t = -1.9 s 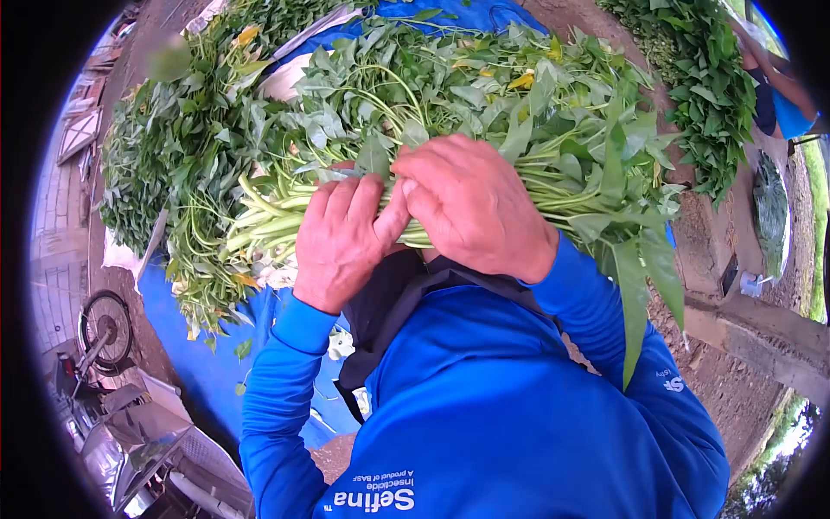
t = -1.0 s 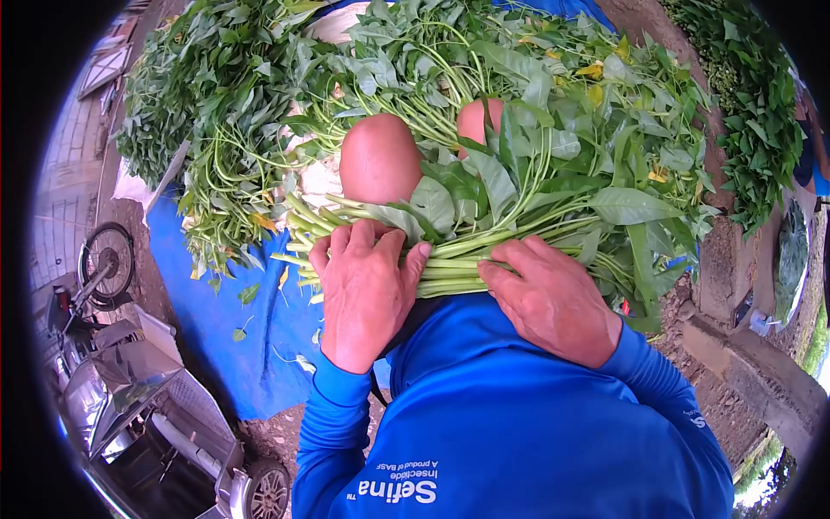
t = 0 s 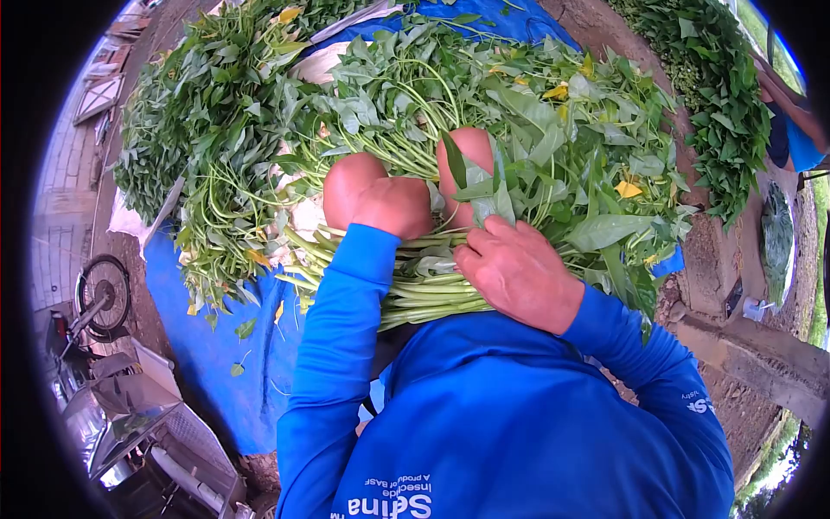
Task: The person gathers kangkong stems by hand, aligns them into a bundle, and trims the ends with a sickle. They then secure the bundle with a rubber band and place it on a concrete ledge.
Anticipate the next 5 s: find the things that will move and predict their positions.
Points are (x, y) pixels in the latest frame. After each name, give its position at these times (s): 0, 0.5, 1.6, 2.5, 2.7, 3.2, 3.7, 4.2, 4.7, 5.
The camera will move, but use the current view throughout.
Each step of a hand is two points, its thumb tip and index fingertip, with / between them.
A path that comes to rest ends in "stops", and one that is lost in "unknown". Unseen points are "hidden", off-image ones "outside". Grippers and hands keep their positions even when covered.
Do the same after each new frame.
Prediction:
bundle of kangkong stems: (460, 275) (493, 279) (490, 272) (453, 249) (466, 259) (475, 255) (461, 254) (481, 251) (470, 240) (475, 238)
left hand: (420, 215)/(410, 215) (480, 254)/(450, 255) (496, 239)/(491, 250) (447, 200)/(432, 204) (442, 211)/(428, 209) (435, 226)/(485, 192) (427, 274)/(408, 207) (451, 259)/(451, 221) (435, 252)/(439, 209) (440, 252)/(444, 208)
right hand: (479, 275)/(476, 265) (471, 242)/(470, 234) (521, 304)/(536, 283) (489, 259)/(474, 231) (508, 289)/(481, 270) (421, 103)/(413, 54) (494, 251)/(446, 180) (477, 198)/(473, 103) (510, 181)/(484, 148) (500, 201)/(482, 190)

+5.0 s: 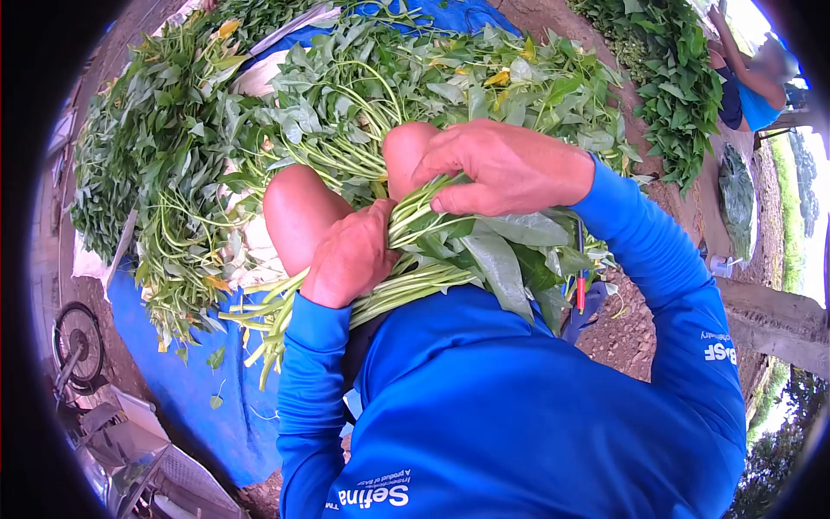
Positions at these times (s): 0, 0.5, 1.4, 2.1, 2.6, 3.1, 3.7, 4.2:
bundle of kangkong stems: (425, 234) (424, 227) (441, 216) (431, 228) (443, 209) (449, 217) (462, 248) (416, 261)
left hand: (393, 252)/(391, 207) (419, 242)/(388, 214) (421, 237)/(395, 205) (409, 246)/(391, 201) (432, 230)/(391, 199) (435, 242)/(397, 202) (429, 301)/(421, 245) (330, 340)/(306, 307)
right hand: (446, 192)/(427, 183) (466, 263)/(447, 244) (505, 187)/(468, 141) (464, 201)/(411, 175) (565, 155)/(523, 103) (508, 187)/(463, 161) (582, 163)/(578, 123) (366, 330)/(339, 287)

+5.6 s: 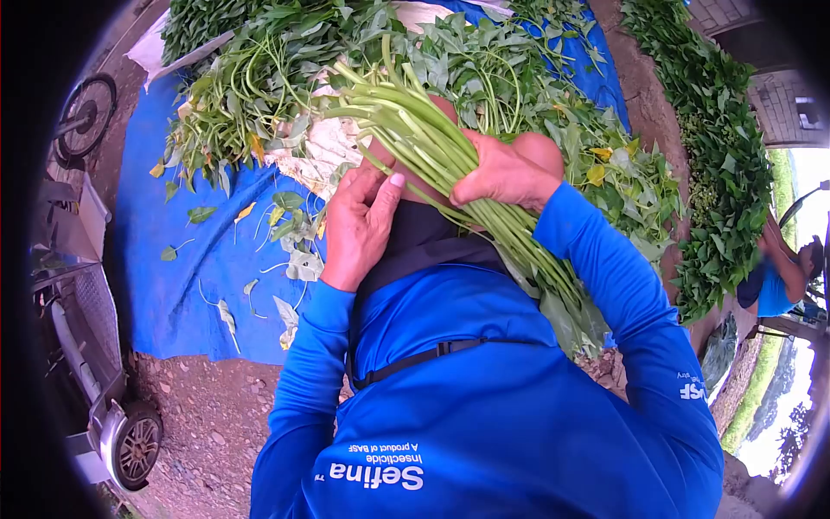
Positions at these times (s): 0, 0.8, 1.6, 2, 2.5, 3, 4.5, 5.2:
bundle of kangkong stems: (486, 201) (539, 165) (488, 69) (483, 263) (498, 237) (502, 219) (157, 84) (346, 132)
left hand: (398, 180)/(396, 178) (454, 75)/(486, 69) (623, 157)/(626, 86) (532, 272)/(513, 225) (527, 260)/(506, 211) (542, 235)/(539, 212) (191, 9)/(288, 5) (311, 63)/(386, 36)
right hand: (456, 194)/(439, 147) (520, 157)/(515, 103) (512, 254)/(560, 104) (583, 292)/(583, 262) (568, 247)/(574, 224) (609, 233)/(602, 235) (564, 198)/(560, 189) (380, 163)/(373, 145)

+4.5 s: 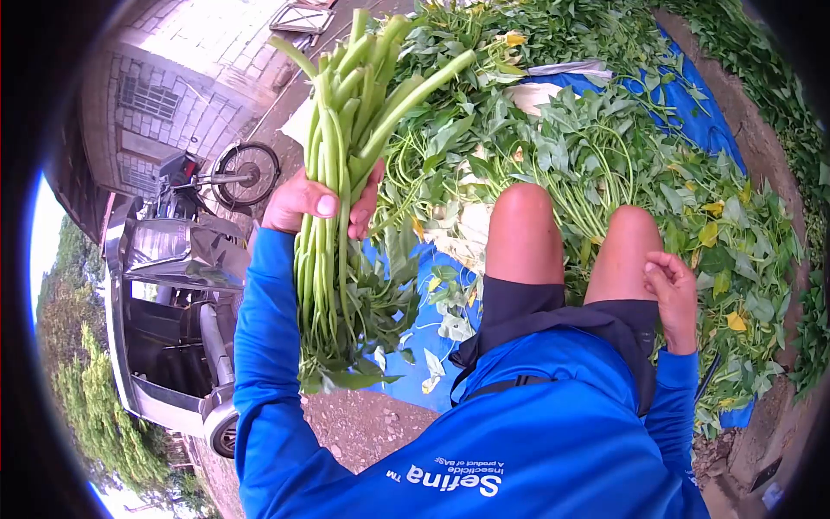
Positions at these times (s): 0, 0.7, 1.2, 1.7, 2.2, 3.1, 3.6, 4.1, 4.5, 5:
bundle of kangkong stems: (331, 227) (439, 241) (445, 227) (442, 226) (442, 199) (330, 264) (508, 279) (514, 285) (524, 283) (533, 288)
single kangkong stem: hidden hidden (501, 196) (629, 182) (495, 168) hidden hidden hidden hidden hidden
left hand: (336, 208)/(386, 174) (409, 205)/(456, 173) (430, 200)/(482, 173) (430, 191)/(470, 172) (431, 156)/(459, 128) (341, 250)/(385, 197) (526, 253)/(548, 232) (533, 268)/(558, 259) (544, 279)/(561, 255) (551, 287)/(571, 272)
right hand: (647, 268)/(646, 260) (472, 256)/(471, 242) (516, 207)/(514, 199) (654, 133)/(641, 125) (490, 136)/(490, 154) (444, 245)/(442, 237) (578, 252)/(574, 253) (588, 206)/(585, 209) (575, 262)/(579, 274) (631, 268)/(621, 247)

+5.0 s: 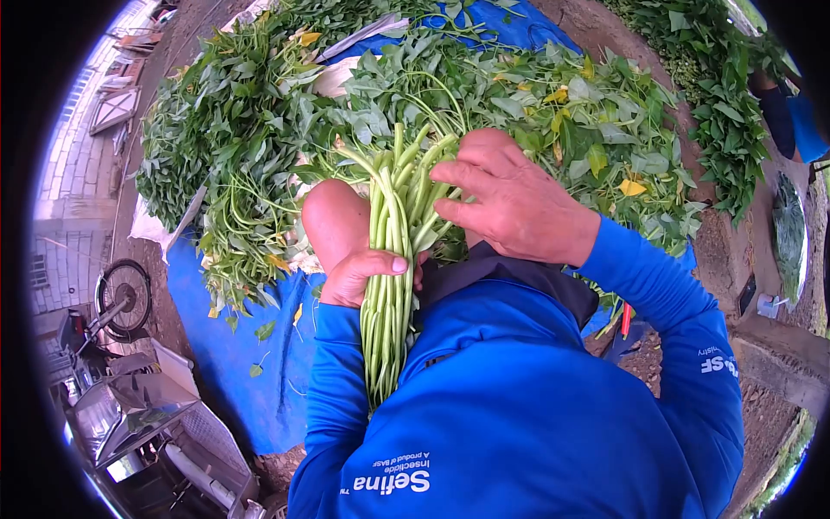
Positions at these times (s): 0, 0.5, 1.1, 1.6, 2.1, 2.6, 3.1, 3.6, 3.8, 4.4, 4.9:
bundle of kangkong stems: (389, 275) (378, 267) (404, 263) (455, 250) (510, 223) (516, 203) (523, 208) (513, 214) (495, 213) (429, 217) (247, 267)
sickle with black and red handle: (626, 315) (626, 315) (626, 315) (628, 240) (651, 243) (697, 219) (615, 243) (607, 232) (632, 234) (626, 242) (626, 242)
left hand: (405, 266)/(423, 235) (382, 267)/(407, 219) (411, 269)/(435, 250) (478, 264)/(475, 233) (534, 240)/(530, 219) (541, 221)/(540, 203) (559, 219)/(560, 198) (546, 215)/(548, 172) (531, 210)/(529, 169) (449, 172)/(478, 144) (253, 222)/(260, 162)
right hand: (478, 202)/(455, 188) (446, 230)/(447, 218) (450, 213)/(450, 209) (636, 247)/(639, 250) (651, 246)/(655, 244) (695, 242)/(689, 229) (631, 264)/(639, 232) (621, 250)/(629, 225) (629, 241)/(640, 231) (430, 131)/(419, 53) (105, 190)/(176, 51)

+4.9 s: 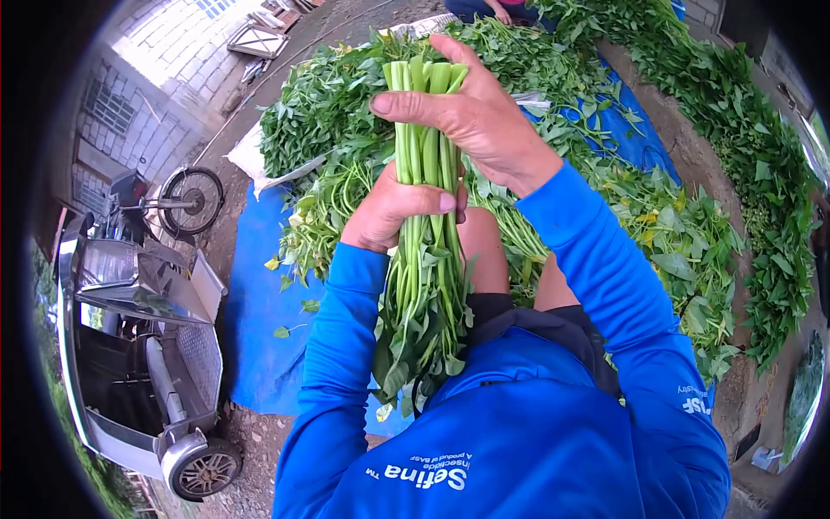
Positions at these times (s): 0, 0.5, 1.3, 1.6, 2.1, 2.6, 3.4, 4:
bundle of kangkong stems: (425, 227) (419, 284) (461, 283) (455, 277) (425, 258) (422, 150) (509, 144) (434, 140)
left hand: (448, 201)/(458, 167) (427, 287)/(446, 262) (479, 285)/(499, 258) (465, 273)/(490, 246) (445, 232)/(446, 177) (416, 170)/(369, 107) (493, 190)/(445, 140) (448, 100)/outside
right hand: (394, 104)/(434, 50) (448, 222)/(430, 182) (610, 134)/(631, 108) (479, 215)/(504, 162) (396, 157)/(407, 97) outside outside outside

